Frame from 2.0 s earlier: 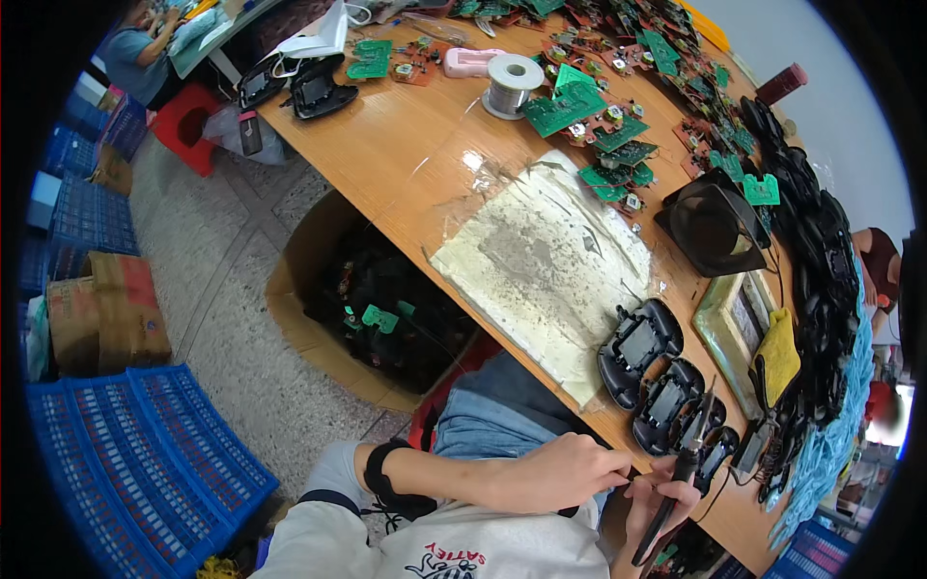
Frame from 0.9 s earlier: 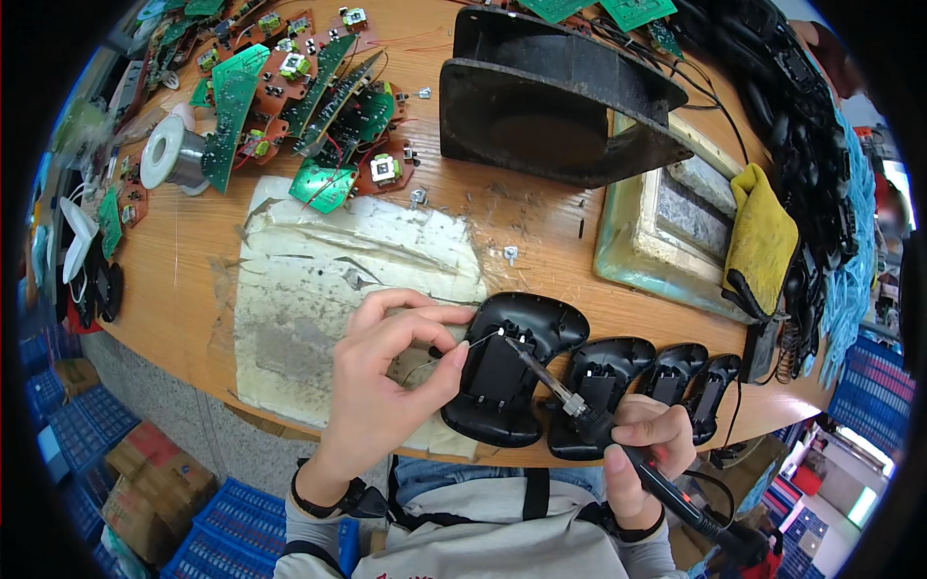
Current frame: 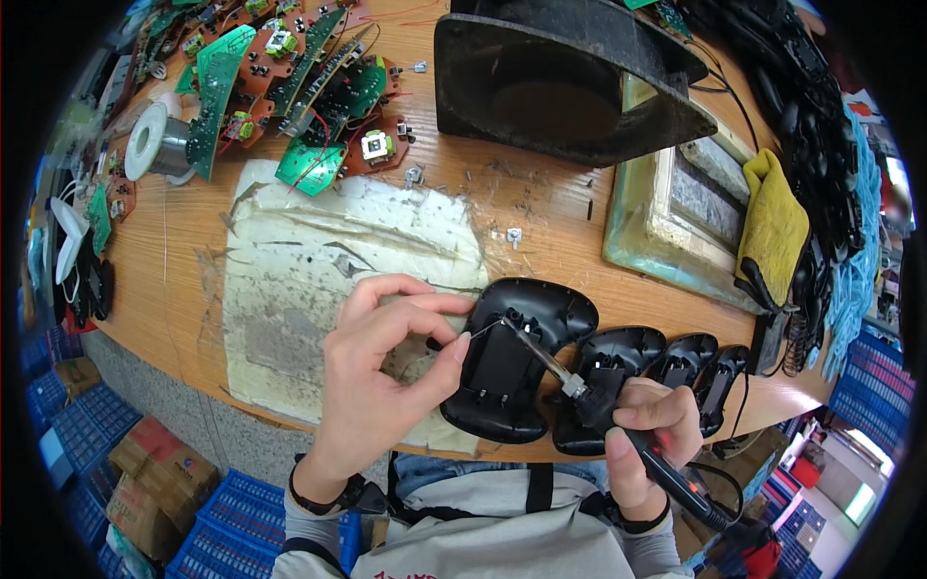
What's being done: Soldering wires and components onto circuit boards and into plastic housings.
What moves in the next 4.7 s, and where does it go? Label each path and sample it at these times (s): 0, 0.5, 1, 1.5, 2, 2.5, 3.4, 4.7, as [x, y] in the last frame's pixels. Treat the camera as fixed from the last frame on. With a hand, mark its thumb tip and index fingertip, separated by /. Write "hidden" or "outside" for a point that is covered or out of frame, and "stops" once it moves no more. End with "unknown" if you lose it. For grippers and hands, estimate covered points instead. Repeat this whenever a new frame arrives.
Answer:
black soldering iron: [598, 411] [600, 432] [593, 479] [583, 471] [579, 471] [636, 485] [657, 442] [648, 482]
thin silver solder wire: [482, 331] [479, 332] [487, 409] [482, 404] [484, 402] [466, 397] [582, 377] [583, 426]
right hand: [607, 433]/[629, 415] [600, 457]/[627, 442] [598, 501]/[614, 489] [587, 493]/[601, 483] [581, 494]/[594, 487] [630, 510]/[651, 493] [657, 467]/[676, 448] [649, 501]/[663, 488]

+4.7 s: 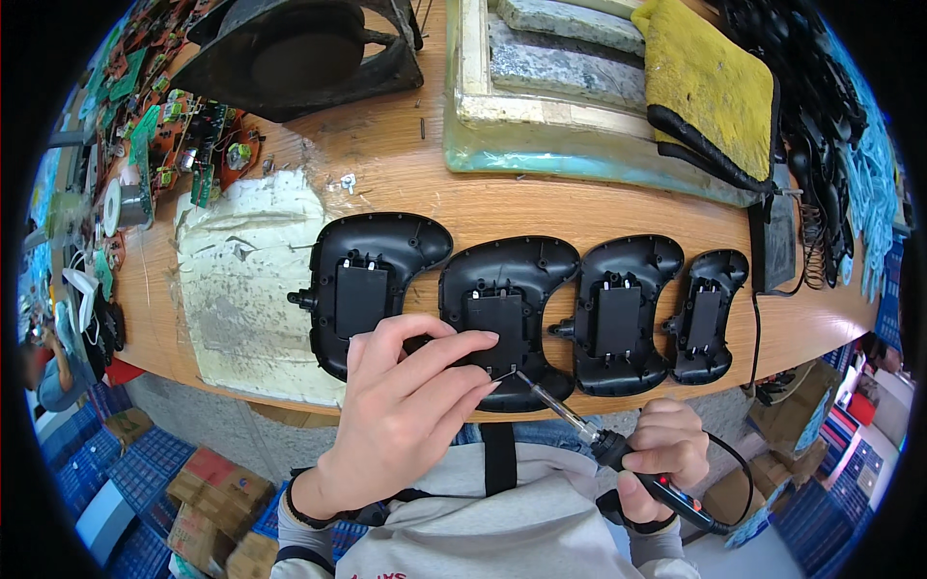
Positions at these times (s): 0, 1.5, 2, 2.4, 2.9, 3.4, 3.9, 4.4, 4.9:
black soldering iron: [611, 449] [673, 444] [699, 381] [690, 370] [687, 367] [698, 407] [685, 429] [682, 427] [685, 437]
thin silver solder wire: [501, 376] [469, 385] [592, 302] [587, 297] [587, 295] [585, 331] [611, 363] [610, 361] [605, 354]
left hand: [475, 393]/[473, 386] [431, 397]/[434, 388] [552, 320]/[557, 307] [549, 314]/[555, 300] [550, 312]/[555, 298] [548, 344]/[556, 330] [579, 376]/[590, 363] [576, 374]/[587, 360] [578, 367]/[585, 352]
right hand: [616, 474]/[632, 456] [673, 480]/[695, 453] [711, 407]/[722, 388] [702, 395]/[713, 375] [697, 390]/[709, 373] [703, 430]/[721, 410] [690, 452]/[705, 433] [688, 450]/[700, 431] [687, 460]/[702, 442]

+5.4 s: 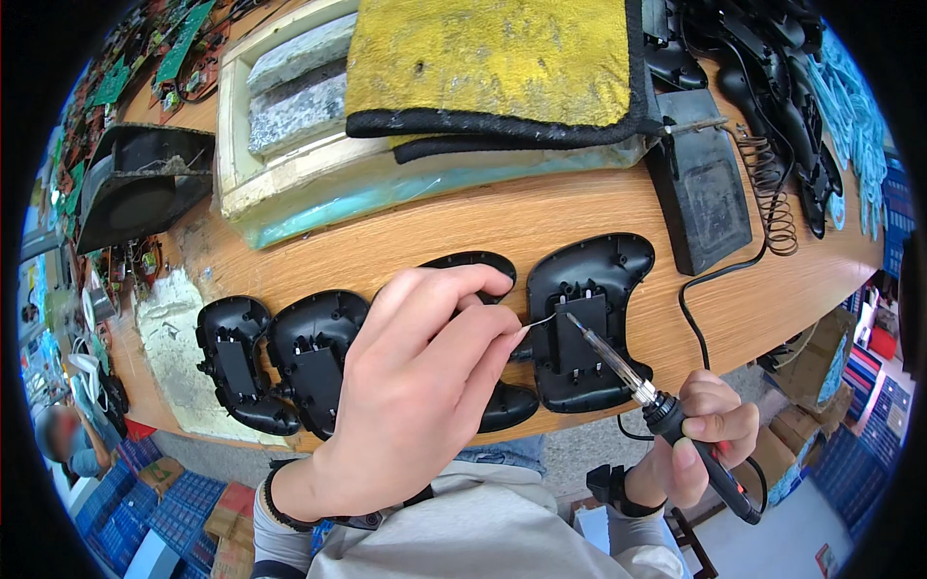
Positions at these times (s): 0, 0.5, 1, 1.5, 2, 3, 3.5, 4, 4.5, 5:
black soldering iron: [665, 415] [660, 395] [658, 395] [674, 439] [662, 442] [720, 401] [721, 411] [705, 410] [702, 418] [692, 430]
thin silver solder wire: [540, 321] [549, 306] [571, 348] [590, 385] [585, 373] [107, 260] [64, 242] [82, 206] [69, 257] hidden
left hand: [496, 340]/[500, 327] [509, 325]/[514, 309] unknown
right hand: [678, 453]/[702, 421] [674, 424]/[691, 403] [669, 422]/[687, 402] [682, 470]/[701, 445] [668, 470]/[688, 447] [732, 426]/[739, 419] [739, 433]/[741, 424] [726, 431]/[723, 433] [723, 450]/[724, 441] [725, 457]/[728, 442]

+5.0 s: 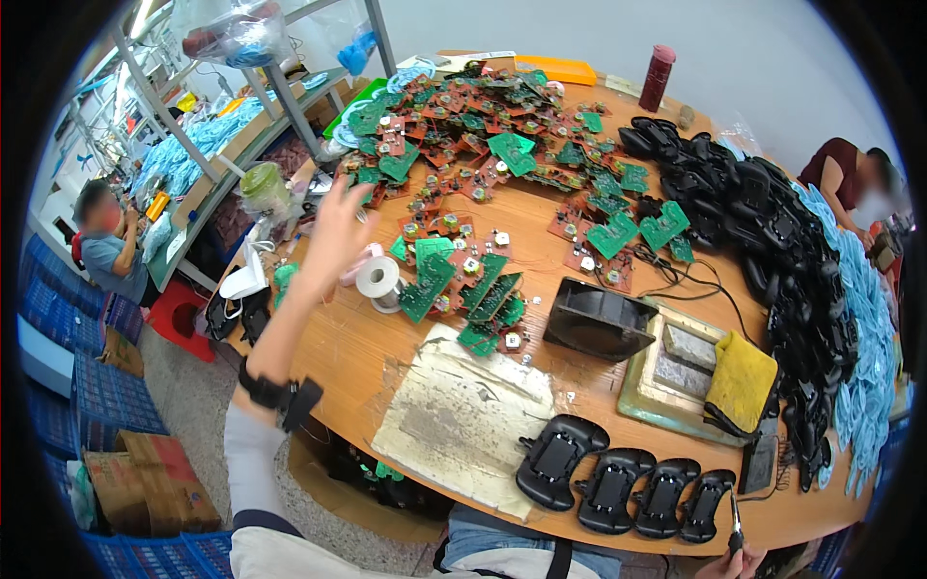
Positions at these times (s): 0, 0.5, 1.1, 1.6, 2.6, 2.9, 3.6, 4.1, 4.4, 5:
black soldering iron: [736, 541] [735, 555] [732, 549] [726, 543] [711, 537] [700, 537] [678, 523] [636, 489] [619, 486] [607, 477]
bunch of green circuit boards: [491, 304] [491, 301] [465, 376] [452, 383] stops
orange circuit board with joysticks: hidden hidden [514, 356] [526, 378] [487, 447] [487, 446] [501, 439] stops
left hand: [380, 227]/[371, 193] [477, 338]/[485, 311] [471, 411]/[467, 392] [526, 391]/[524, 368] [469, 445]/[472, 433] [462, 444]/[475, 434] [513, 417]/[519, 409] [531, 438]/[535, 427] [535, 442]/[541, 433] [535, 443]/[543, 433]
right hand: [749, 549]/[749, 547] [742, 560]/[738, 564] [740, 559]/[744, 556] [736, 555]/[738, 554] [723, 546]/[730, 542] [709, 550]/[720, 545] [687, 534]/[701, 526] [645, 499]/[660, 488] [626, 499]/[639, 484] [613, 491]/[624, 478]

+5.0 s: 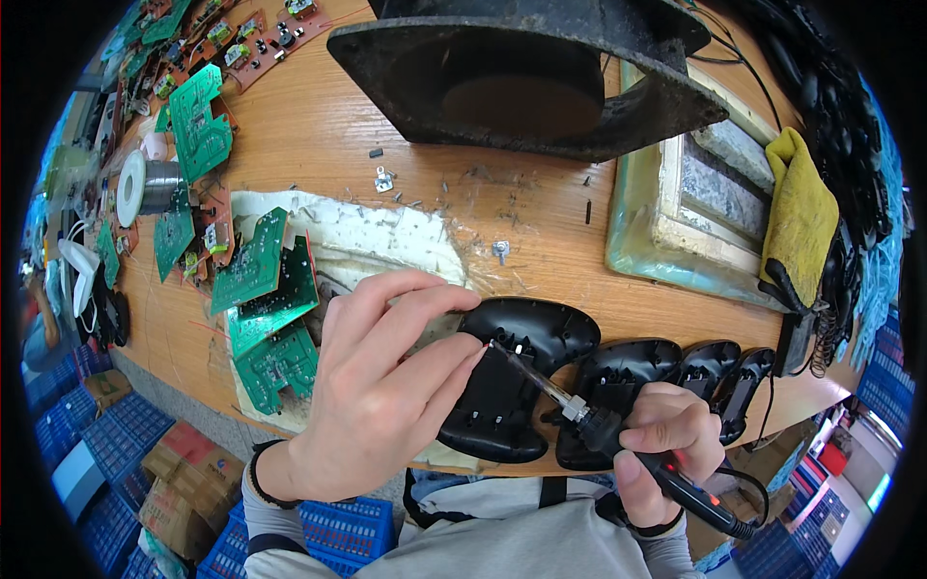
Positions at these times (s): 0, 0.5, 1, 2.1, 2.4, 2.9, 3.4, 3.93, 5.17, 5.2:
black soldering iron: [600, 430] [592, 437] [640, 468] [658, 478] [661, 479] [671, 476] [676, 481] [669, 482] [613, 486] [611, 484]
orange circuit board with joysticks: [368, 404] [368, 404] [368, 404] [368, 404] [364, 391] [371, 374] [372, 360] [383, 336] stops
left hand: [452, 362]/[459, 348] [452, 362]/[460, 346] [450, 359]/[457, 347] [382, 422]/[363, 406] [385, 404]/[367, 392] [372, 395]/[365, 389] [369, 386]/[361, 381] [410, 418]/[409, 412] [460, 433]/[468, 425] [459, 431]/[467, 424]
right hand: [611, 458]/[632, 435] [599, 469]/[613, 451] [638, 509]/[672, 478] [664, 513]/[690, 488] [666, 515]/[689, 488] [676, 513]/[695, 483] [681, 504]/[698, 482] [681, 505]/[694, 480] [624, 506]/[638, 493] [622, 504]/[636, 491]

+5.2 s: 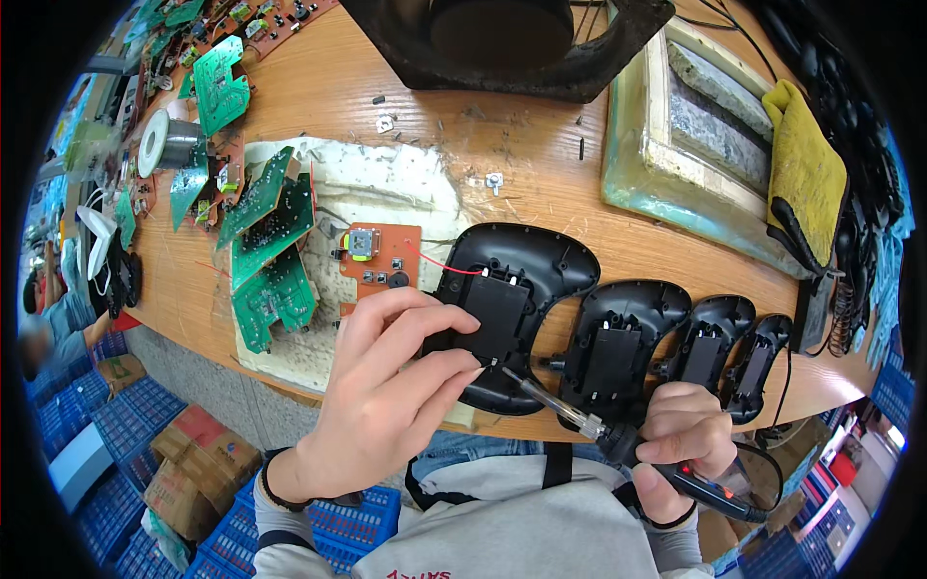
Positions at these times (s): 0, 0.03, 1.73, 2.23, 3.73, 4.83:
black soldering iron: [618, 443] [616, 440] [633, 463] [659, 449] [695, 360] [707, 373]
orange circuit board with joysticks: hidden hidden hidden hidden [595, 378] [500, 345]
left hand: [453, 377]/[460, 364] [453, 375]/[459, 363] [457, 380]/[458, 370] [356, 357]/[344, 312] [554, 419]/[553, 423] [436, 315]/[418, 286]
right hand: [631, 468]/[647, 450] [629, 466]/[644, 448] [631, 485]/[649, 482] [646, 496]/[676, 474] [603, 404]/[671, 408] [615, 405]/[682, 412]

